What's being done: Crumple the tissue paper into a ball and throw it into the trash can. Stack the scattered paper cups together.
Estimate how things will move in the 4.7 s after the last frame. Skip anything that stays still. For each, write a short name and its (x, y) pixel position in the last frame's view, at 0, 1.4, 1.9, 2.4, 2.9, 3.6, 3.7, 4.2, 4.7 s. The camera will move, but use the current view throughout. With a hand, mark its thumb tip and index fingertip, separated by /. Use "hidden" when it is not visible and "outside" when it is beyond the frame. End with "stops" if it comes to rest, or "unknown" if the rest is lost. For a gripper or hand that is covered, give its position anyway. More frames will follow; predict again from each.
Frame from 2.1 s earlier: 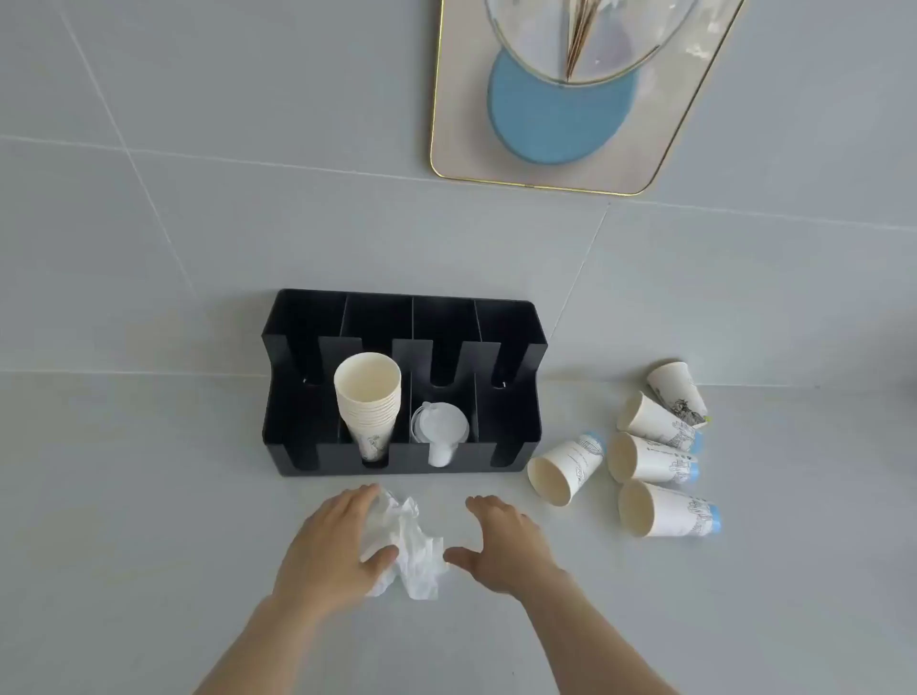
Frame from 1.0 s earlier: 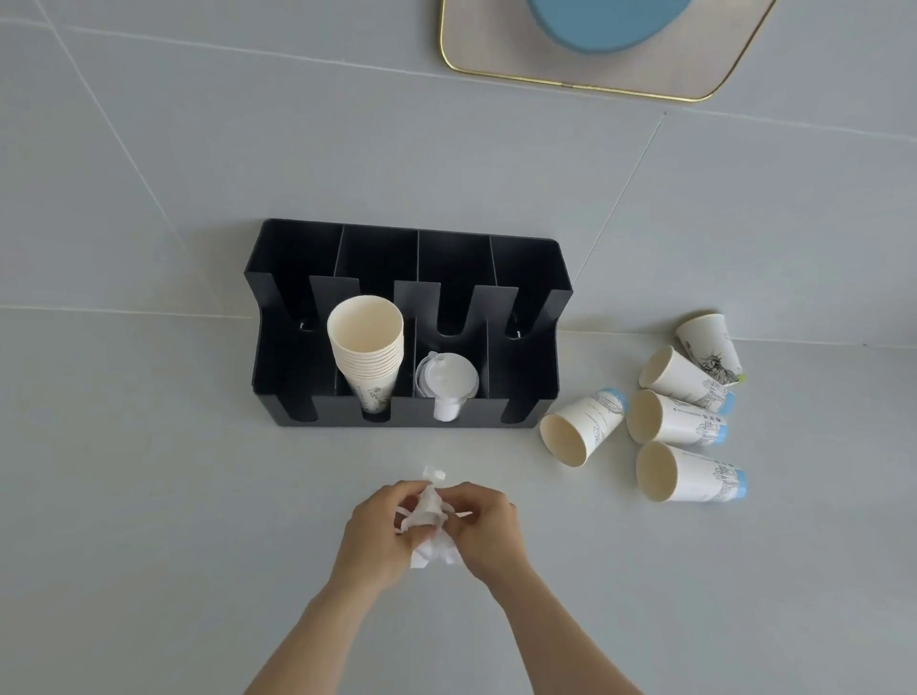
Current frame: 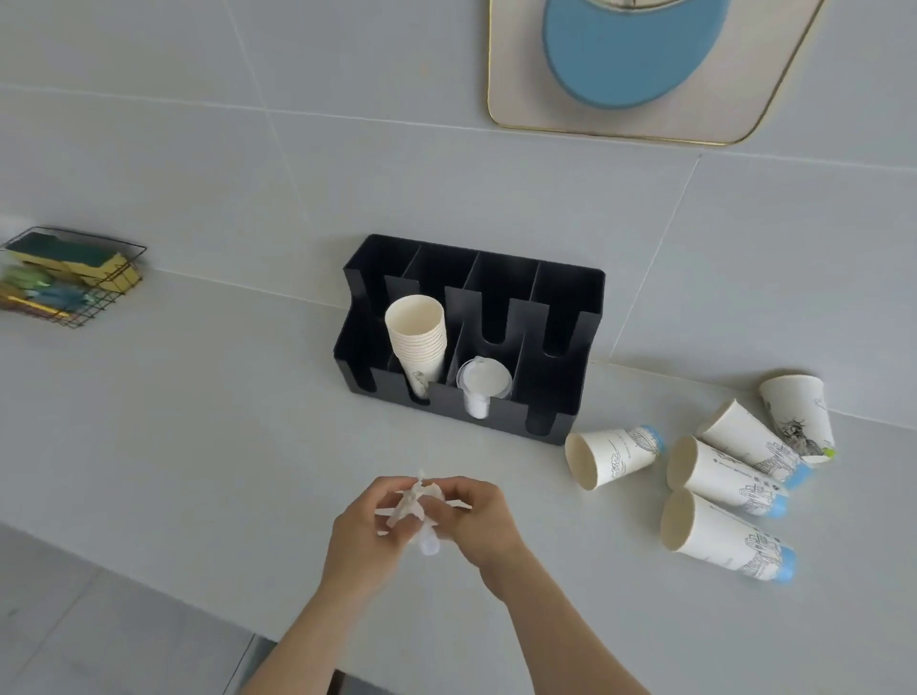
white tissue paper: (418, 512) outside (251, 682) (251, 682) (251, 682) hidden hidden hidden hidden
white paper cup with blue base: (725, 537) (725, 537) (725, 537) (725, 537) (725, 537) (725, 537) (725, 537) (725, 537) (675, 546)
left hand: (417, 515)/(420, 487) outside outside outside/(96, 686) (68, 570)/(54, 522) (469, 461)/(459, 399) (525, 468)/(513, 403) (691, 524)/(674, 450) (689, 571)/(655, 471)
right hand: (428, 502)/(419, 499) outside/(209, 681) (231, 686)/(249, 648) outside/(176, 653) (129, 584)/(156, 521) (553, 514)/(581, 473) (608, 524)/(635, 482) (733, 569)/(744, 505) (679, 567)/(691, 513)

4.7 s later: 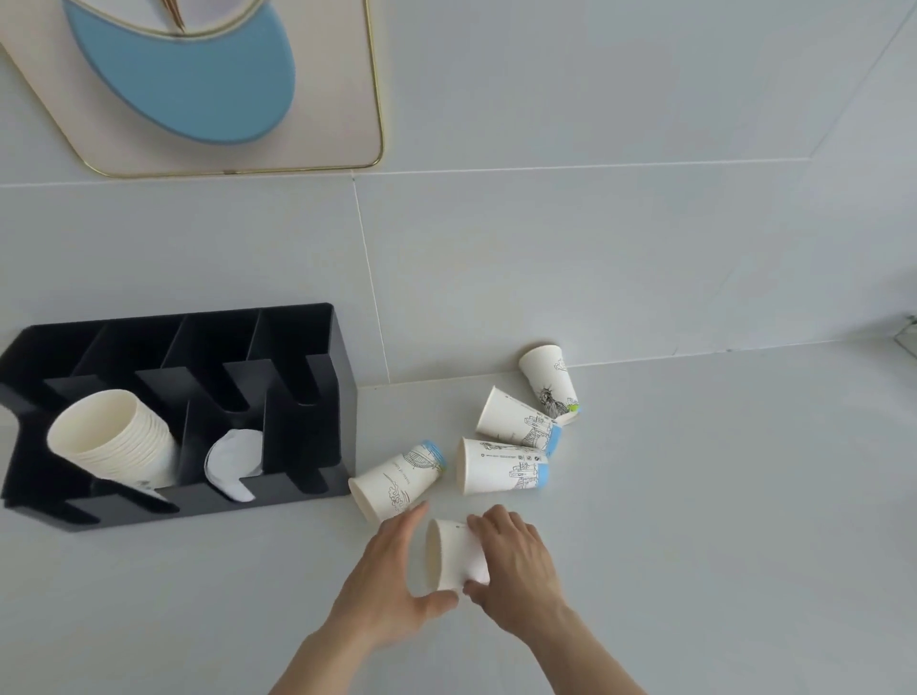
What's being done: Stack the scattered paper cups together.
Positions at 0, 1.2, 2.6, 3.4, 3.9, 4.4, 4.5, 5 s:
white paper cup with blue base: (461, 556) (364, 573) (329, 587) (325, 590) (329, 604) (320, 604) hidden hidden
white paper cup with blue base: (502, 467) (491, 477) (341, 570) (342, 568) (356, 581) hidden hidden hidden
white paper cup with blue base: (396, 483) (396, 483) (394, 488) (388, 483) (305, 553) (345, 556) (348, 560) (342, 567)
left hand: (456, 589)/(418, 494) (403, 615)/(344, 541) (366, 618)/(317, 529) (359, 617)/(322, 519) (357, 612)/(334, 548) (363, 615)/(317, 515) (363, 617)/(311, 512) (357, 615)/(321, 521)
right hand: (463, 579)/(466, 517) (466, 499)/(471, 439) (397, 504)/(372, 445) (363, 520)/(388, 427) (326, 579)/(328, 477) (328, 597)/(337, 473) (334, 591)/(328, 491) (397, 492)/(397, 452)

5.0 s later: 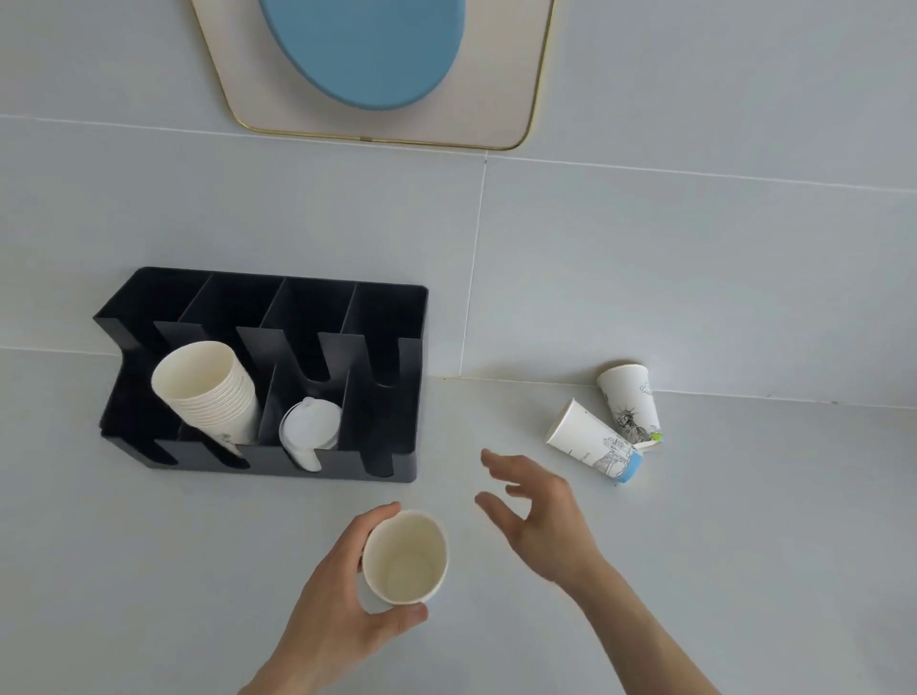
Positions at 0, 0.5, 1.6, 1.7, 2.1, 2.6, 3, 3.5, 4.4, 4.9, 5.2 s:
white paper cup with blue base: (593, 441) (580, 441) (423, 546) (423, 544) (423, 543) (428, 536) (428, 537) (423, 563) hidden hidden hidden
white paper cup with green mark: (630, 404) (630, 404) (630, 404) (630, 404) (630, 404) (616, 406) (550, 427) (430, 496) (426, 543) (426, 544) (412, 527)
left hand: (428, 617)/(401, 511) (437, 614)/(409, 508) (452, 608)/(406, 482) (450, 600)/(413, 491) (442, 605)/(417, 503) (449, 608)/(423, 500) (451, 595)/(421, 496) (451, 598)/(418, 504) (389, 542)/(397, 537) (392, 547)/(404, 546) (376, 530)/(387, 528)
right hand: (479, 496)/(482, 454) (561, 461)/(585, 413) (428, 574)/(440, 485) (432, 570)/(441, 486) (560, 441)/(563, 421) (613, 419)/(642, 408) (544, 449)/(577, 403) (430, 563)/(445, 471) (470, 534)/(469, 510) (470, 542)/(458, 549) (459, 524)/(445, 533)

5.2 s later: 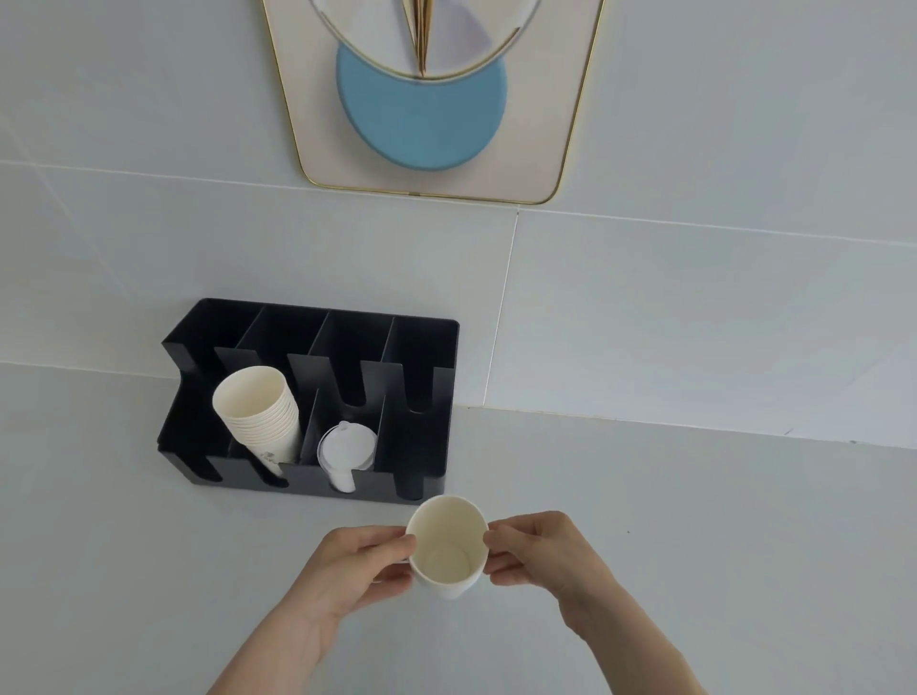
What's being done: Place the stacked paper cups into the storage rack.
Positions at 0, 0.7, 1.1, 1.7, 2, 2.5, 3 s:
white paper cup with blue base: hidden (216, 339) (171, 347) (219, 399) hidden hidden hidden
white paper cup with green mark: (447, 543) (196, 251) (157, 271) (216, 356) (227, 370) (236, 376) (240, 377)
left hand: (413, 545)/(422, 544) (146, 223)/(187, 254) (132, 258)/(156, 280) (200, 350)/(206, 359) (209, 364)/(214, 369) (215, 370)/(214, 373) (201, 357)/(211, 383)
right hand: (491, 542)/(477, 551) (277, 239)/(278, 273) (220, 263)/(219, 291) (261, 355)/(258, 366) (273, 373)/(270, 380) (281, 379)/(280, 384) (285, 372)/(300, 406)

